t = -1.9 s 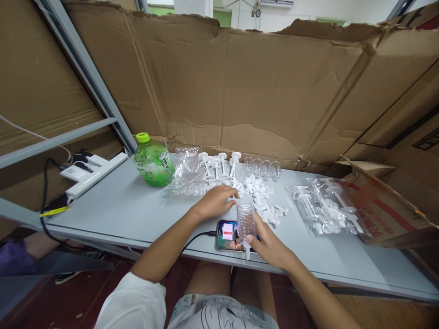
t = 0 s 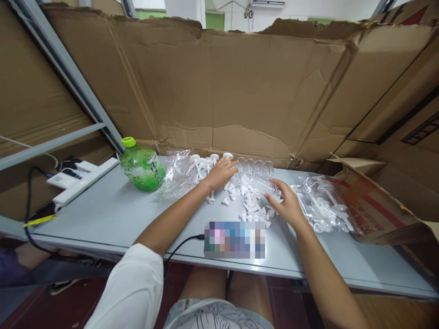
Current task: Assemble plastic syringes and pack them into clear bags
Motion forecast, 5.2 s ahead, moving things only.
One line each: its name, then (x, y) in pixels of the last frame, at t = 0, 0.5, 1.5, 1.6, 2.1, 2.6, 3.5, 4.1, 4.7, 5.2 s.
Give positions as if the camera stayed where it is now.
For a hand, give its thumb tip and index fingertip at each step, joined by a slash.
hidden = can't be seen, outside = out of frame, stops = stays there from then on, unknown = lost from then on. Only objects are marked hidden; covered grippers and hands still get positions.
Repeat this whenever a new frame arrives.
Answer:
clear syringe barrel: (264, 186) (265, 188) (263, 188) (264, 188) (265, 187) (270, 187) (262, 189) (265, 188) (274, 191) (269, 193)
white plunger with cap: (228, 158) (228, 158) (232, 166) (233, 166) (233, 166) (241, 178) (242, 182) (253, 178) (270, 179) (263, 178)
left hand: (230, 174)/(238, 173) (230, 180)/(240, 177) (229, 166)/(227, 162) (228, 167)/(227, 164) (225, 167)/(224, 166) (224, 173)/(227, 175) (235, 180)/(237, 177) (252, 182)/(238, 160) (270, 184)/(264, 173) (263, 185)/(256, 169)
right hand: (268, 194)/(269, 181) (268, 194)/(269, 182) (267, 196)/(267, 183) (267, 196)/(267, 183) (269, 194)/(270, 181) (271, 192)/(272, 179) (264, 199)/(263, 185) (268, 197)/(271, 186) (271, 198)/(280, 189) (263, 202)/(271, 189)

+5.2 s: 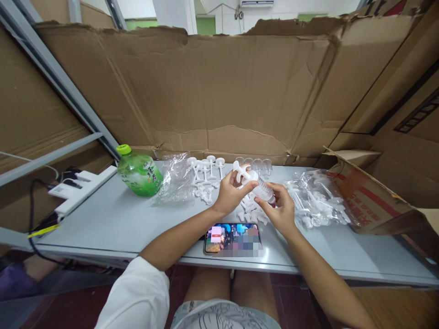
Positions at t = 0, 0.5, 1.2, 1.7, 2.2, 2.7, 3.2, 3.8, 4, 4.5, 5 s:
clear syringe barrel: (263, 190) (247, 200) (238, 208) (234, 213) (236, 214) (260, 191) (259, 182) (261, 188) (263, 187) (264, 189) (252, 197)
white plunger with cap: (246, 175) (241, 180) (222, 195) (221, 196) (224, 188) (251, 176) (257, 165) (259, 173) (266, 170) (266, 172) (262, 184)
left hand: (256, 182)/(249, 167) (251, 192)/(245, 169) (234, 206)/(236, 187) (236, 202)/(236, 195) (239, 195)/(243, 192) (222, 193)/(226, 178) (203, 196)/(210, 190) (210, 177)/(210, 174) (212, 179)/(212, 177) (209, 177)/(212, 172) (178, 205)/(184, 193)
right hand: (257, 199)/(265, 186) (239, 212)/(241, 194) (234, 217)/(233, 197) unknown

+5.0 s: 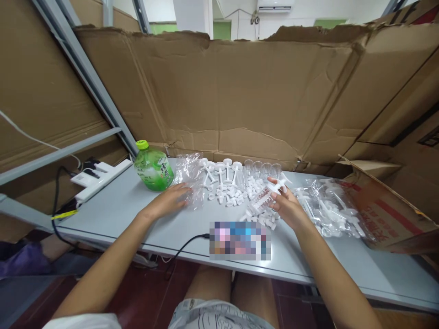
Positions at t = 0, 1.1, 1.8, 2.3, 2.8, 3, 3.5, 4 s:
clear syringe barrel: (261, 201) (220, 206) (209, 188) (224, 172) (214, 179) (212, 178) (212, 179) (213, 175)
white plunger with cap: (273, 188) (245, 208) (220, 194) (239, 180) (230, 190) (229, 189) (226, 187) (226, 181)
clear plastic bag: (189, 178) (192, 183) (195, 173) (207, 160) (201, 175) (201, 176) (202, 176) (202, 167)
left hand: (187, 202)/(193, 191) (190, 195)/(192, 196) (202, 181)/(205, 181) (207, 209)/(211, 198) (197, 175)/(205, 166) (214, 186)/(210, 168) (220, 198)/(205, 170) (230, 201)/(200, 168)
right hand: (272, 192)/(270, 181) (234, 219)/(228, 202) (214, 199)/(205, 190) (226, 180)/(225, 169) (219, 191)/(215, 178) (218, 200)/(215, 175) (225, 196)/(221, 174) (229, 185)/(225, 171)

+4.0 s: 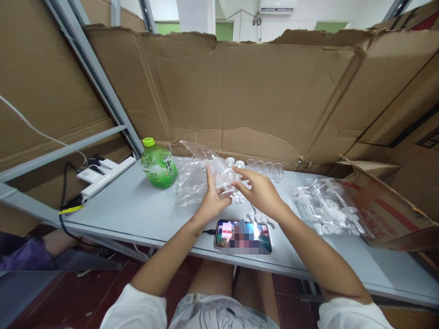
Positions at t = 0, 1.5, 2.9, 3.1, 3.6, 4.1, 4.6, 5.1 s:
clear syringe barrel: (219, 172) (243, 185) (256, 209) (257, 207) (272, 202) (276, 220) (269, 208) (265, 202)
white plunger with cap: (232, 178) (247, 175) (262, 186) (263, 184) (273, 181) (271, 197) (266, 193) (270, 186)
clear plastic bag: (209, 164) (248, 171) (258, 212) (258, 213) (272, 210) (275, 220) (265, 192) (271, 177)
left hand: (235, 197)/(206, 165) (239, 152)/(255, 142) (253, 182)/(258, 182) (256, 181)/(257, 182) (254, 185)/(254, 185) (241, 180)/(248, 180) (246, 188)/(248, 179) (267, 200)/(263, 163)
right hand: (234, 182)/(230, 169) (249, 197)/(272, 144) (271, 209)/(259, 168) (272, 209)/(255, 170) (278, 198)/(261, 172) (281, 222)/(258, 174) (261, 215)/(276, 162) (268, 189)/(288, 154)

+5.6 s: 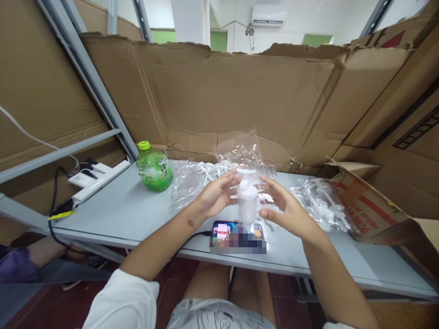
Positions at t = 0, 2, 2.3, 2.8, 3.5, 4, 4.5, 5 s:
clear syringe barrel: (248, 205) (258, 219) (246, 187) (260, 189) (300, 185) (298, 188) (293, 191) (295, 204)
white plunger with cap: (246, 182) (276, 232) (265, 178) (278, 177) (312, 168) (306, 170) (283, 183) (280, 199)
clear plastic bag: (242, 174) (285, 241) (278, 165) (298, 164) (318, 151) (306, 154) (269, 172) (263, 190)
small white nozzle: hidden hidden hidden hidden hidden (254, 204) (231, 170) (237, 175)
left hand: (236, 175)/(244, 165) (261, 186)/(257, 187) (252, 162)/(248, 163) (275, 168)/(271, 170) (250, 210)/(256, 207) (250, 207)/(254, 206) (236, 173)/(237, 170) (239, 176)/(245, 177)
right hand: (259, 204)/(257, 179) (254, 186)/(247, 174) (296, 208)/(270, 179) (269, 189)/(271, 170) (306, 177)/(304, 164) (303, 178)/(301, 167) (284, 197)/(281, 183) (280, 210)/(274, 192)

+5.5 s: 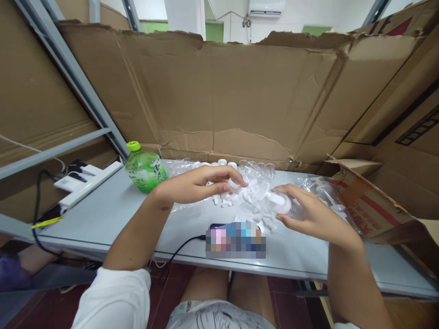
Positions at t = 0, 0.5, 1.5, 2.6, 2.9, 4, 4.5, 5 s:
clear syringe barrel: (295, 207) (297, 208) (292, 195) (290, 190) (293, 189) (295, 191) (296, 191) (291, 197)
white plunger with cap: (279, 201) (281, 201) (290, 180) (291, 170) (295, 169) (296, 170) (296, 169) (274, 190)
clear plastic bag: (261, 190) (263, 190) (279, 170) (285, 161) (288, 160) (290, 160) (288, 164) (263, 185)
small white nozzle: (234, 185) (248, 190) hidden hidden hidden hidden hidden hidden
small white nozzle: hidden hidden hidden hidden hidden (251, 219) (243, 201) (242, 178)
left hand: (234, 187)/(247, 187) (234, 189)/(248, 187) (228, 155)/(231, 152) (242, 220)/(258, 215) (246, 220)/(265, 216) (248, 221)/(255, 221) (243, 205)/(250, 203) (231, 181)/(246, 177)
right hand: (279, 215)/(273, 194) (282, 215)/(275, 193) (285, 197)/(286, 177) (287, 179)/(289, 169) (289, 179)/(292, 169) (291, 179)/(293, 169) (291, 182)/(295, 170) (279, 201)/(274, 182)

